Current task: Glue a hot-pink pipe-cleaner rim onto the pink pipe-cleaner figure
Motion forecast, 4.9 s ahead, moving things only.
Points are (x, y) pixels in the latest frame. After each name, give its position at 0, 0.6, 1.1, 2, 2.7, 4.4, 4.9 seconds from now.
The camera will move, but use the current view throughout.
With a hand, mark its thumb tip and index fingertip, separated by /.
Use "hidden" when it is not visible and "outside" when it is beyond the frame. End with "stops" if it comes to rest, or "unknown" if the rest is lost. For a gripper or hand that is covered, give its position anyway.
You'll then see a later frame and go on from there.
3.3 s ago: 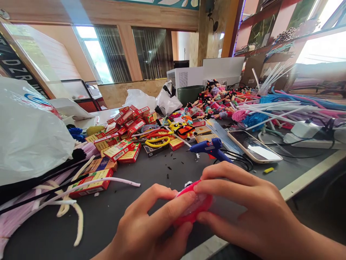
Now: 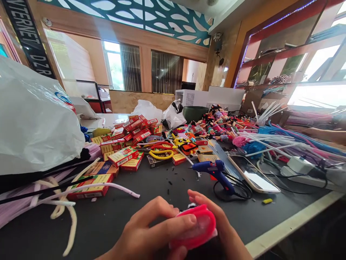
pink pipe-cleaner figure with hot-pink rim: (195, 227) (194, 226) (191, 223) (191, 224) (192, 225) (200, 235) (199, 233)
right hand: (204, 246)/(191, 203) outside/(184, 196) outside/(186, 197) outside/(187, 206) (207, 251)/(208, 203) outside/(220, 230) outside/(222, 231)

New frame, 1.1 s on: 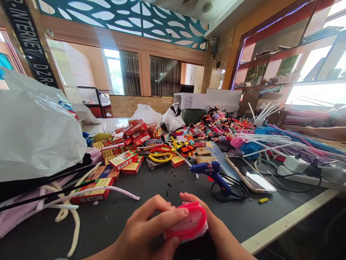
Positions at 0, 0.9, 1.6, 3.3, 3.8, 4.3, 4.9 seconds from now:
pink pipe-cleaner figure with hot-pink rim: (188, 222) (188, 223) (187, 223) (195, 232) (195, 230) (195, 230) (196, 227)
left hand: (170, 227)/(188, 214) (167, 230)/(187, 216) (168, 228)/(188, 214) (170, 231)/(196, 227) (171, 230)/(196, 225) (170, 229)/(196, 223) (179, 234)/(197, 220)
right hand: outside/(183, 197) (193, 259)/(185, 207) (202, 247)/(203, 202) outside/(212, 226) (199, 258)/(213, 227) outside/(215, 227) outside/(227, 224)

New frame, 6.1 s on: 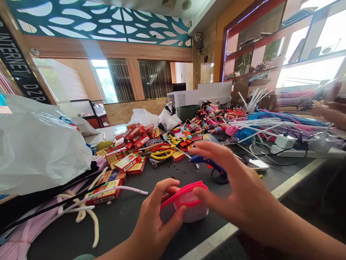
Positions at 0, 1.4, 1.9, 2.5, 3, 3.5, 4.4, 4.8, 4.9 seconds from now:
pink pipe-cleaner figure with hot-pink rim: (191, 202) (191, 196) (190, 194) (188, 193) (188, 191) (186, 192) (188, 197) stops
left hand: (181, 205)/(180, 185) (164, 202)/(164, 190) (173, 202)/(167, 191) (172, 202)/(182, 196) (173, 200)/(182, 198) (185, 202)/(183, 198) (178, 207)/(183, 199) stops
right hand: (198, 183)/(197, 148) (172, 216)/(162, 230) (171, 218)/(164, 231) (169, 218)/(157, 224) (185, 212)/(175, 237) (197, 197)/(194, 217) (195, 180)/(189, 189) stops

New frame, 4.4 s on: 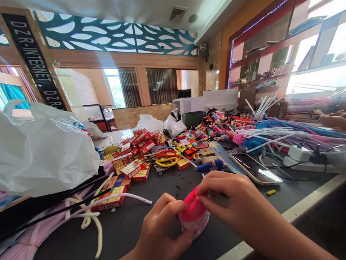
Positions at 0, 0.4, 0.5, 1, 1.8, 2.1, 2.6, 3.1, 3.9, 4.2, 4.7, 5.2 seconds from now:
pink pipe-cleaner figure with hot-pink rim: (194, 212) (193, 212) (194, 213) (195, 213) (200, 213) (200, 213) (202, 214) (202, 216) (201, 217) (202, 216) (202, 218) (203, 219)
left hand: (184, 222)/(189, 214) (183, 220)/(189, 213) (184, 220)/(189, 213) (184, 222)/(198, 211) (185, 216)/(195, 210) (184, 214)/(193, 209) (186, 217)/(198, 210) (188, 220)/(201, 211) (191, 222)/(196, 207) (189, 220)/(196, 208) (190, 222)/(197, 210) (190, 223)/(201, 213)
right hand: (202, 194)/(195, 203) (202, 195)/(194, 203) (201, 193)/(195, 202) (202, 195)/(198, 205) (199, 194)/(197, 199) (200, 194)/(199, 200) (201, 200)/(196, 206) (201, 203)/(197, 209) (203, 202)/(201, 211) (204, 203)/(202, 211) (205, 204)/(205, 213) (204, 204)/(204, 214)

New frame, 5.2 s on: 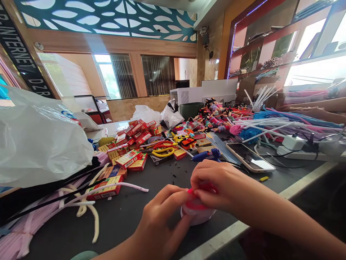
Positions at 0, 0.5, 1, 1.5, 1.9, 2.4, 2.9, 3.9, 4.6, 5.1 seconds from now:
pink pipe-cleaner figure with hot-pink rim: (198, 204) (198, 204) (201, 211) (200, 211) (200, 211) (205, 209) (204, 207) (203, 205) stops
left hand: (185, 209)/(196, 199) (185, 211)/(194, 201) (193, 219)/(201, 216) (190, 217)/(200, 212) (191, 219)/(200, 216) (192, 219)/(198, 215) (189, 215)/(196, 211) (187, 213)/(199, 208) (188, 214)/(202, 197) (184, 211)/(200, 197)
right hand: (200, 191)/(199, 199) (198, 191)/(201, 201) (203, 201)/(203, 211) (203, 199)/(201, 210) (203, 202)/(200, 211) (216, 195)/(210, 203) (214, 190)/(212, 197) (209, 195)/(213, 195) (209, 194)/(213, 195) (210, 184)/(210, 190)

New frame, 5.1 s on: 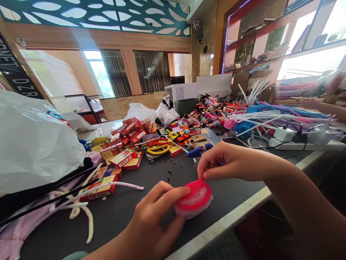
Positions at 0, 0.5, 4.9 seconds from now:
right hand: (201, 178)/(202, 185) (197, 160)/(218, 168) unknown

